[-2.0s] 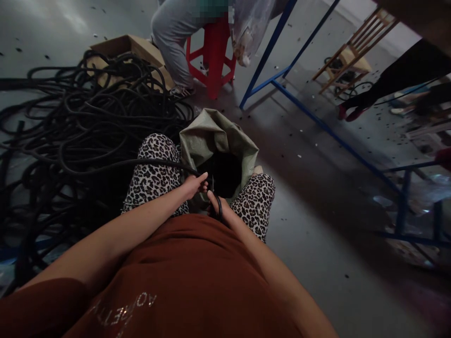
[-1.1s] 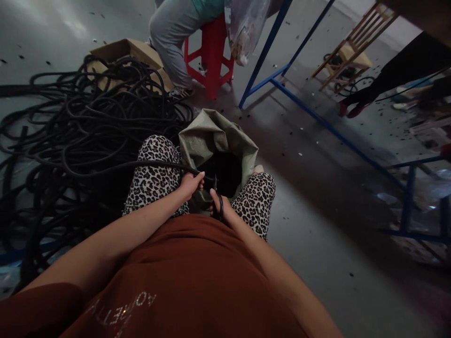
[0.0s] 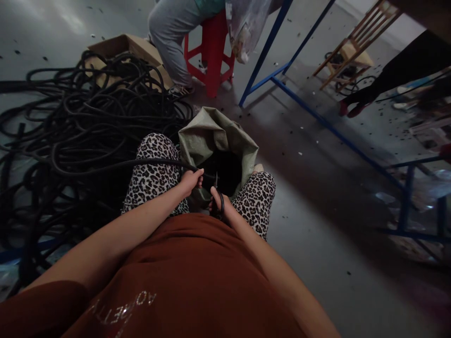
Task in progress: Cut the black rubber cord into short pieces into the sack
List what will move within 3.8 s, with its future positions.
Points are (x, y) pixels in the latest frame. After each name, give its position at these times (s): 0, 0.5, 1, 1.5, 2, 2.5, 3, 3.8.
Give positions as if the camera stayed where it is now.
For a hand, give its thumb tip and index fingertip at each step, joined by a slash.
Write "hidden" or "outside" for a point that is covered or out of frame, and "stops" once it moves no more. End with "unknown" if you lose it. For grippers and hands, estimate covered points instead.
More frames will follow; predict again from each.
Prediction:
black-handled scissors: (218, 192) (218, 193) (219, 193) (218, 193) (219, 193) (218, 195) (220, 194) (210, 199)
left hand: (205, 170)/(202, 177) (204, 170)/(201, 176) (205, 171)/(201, 175) (205, 171)/(201, 176) (206, 171)/(202, 177) (207, 172)/(203, 179) (208, 171)/(204, 177) (215, 175)/(211, 181)
right hand: (211, 188)/(210, 199) (211, 188)/(209, 199) (211, 188)/(209, 199) (210, 188)/(209, 200) (211, 188)/(210, 201) (211, 190)/(211, 204) (212, 190)/(213, 202) (205, 199)/(212, 199)

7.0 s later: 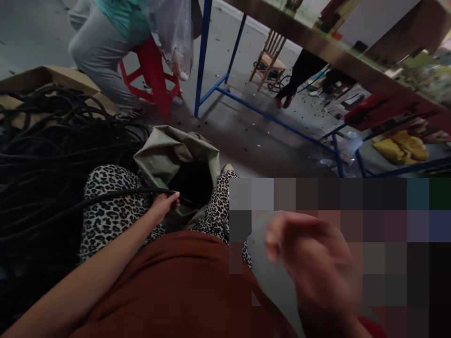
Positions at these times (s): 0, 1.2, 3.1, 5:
black-handled scissors: hidden (238, 223) (157, 276) (197, 208)

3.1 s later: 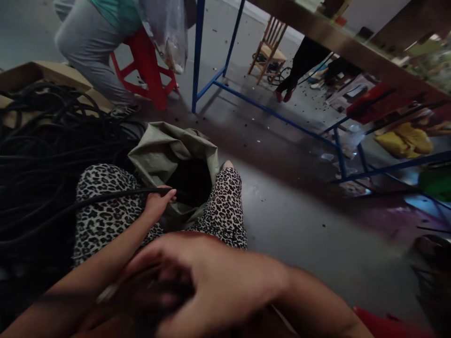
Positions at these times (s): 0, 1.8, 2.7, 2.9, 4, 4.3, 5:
black-handled scissors: (144, 286) (194, 207) (194, 206) (195, 206) (196, 206) (193, 206) (196, 203)
right hand: (166, 297)/(159, 252) (186, 203)/(190, 211) (186, 203)/(190, 211) (188, 203)/(190, 210) (190, 202)/(191, 209) (186, 204)/(189, 212) (189, 201)/(193, 209)

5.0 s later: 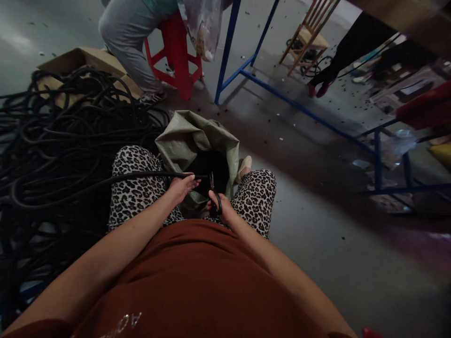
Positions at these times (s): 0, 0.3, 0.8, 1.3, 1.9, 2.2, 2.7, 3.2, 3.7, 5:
right hand: (209, 190)/(211, 198) (208, 191)/(210, 198) (207, 191)/(210, 198) (208, 191)/(210, 198) (205, 192)/(209, 199) (205, 191)/(209, 198) (204, 190)/(206, 201) (203, 190)/(206, 203) (201, 193)/(206, 205) (203, 191)/(202, 203)

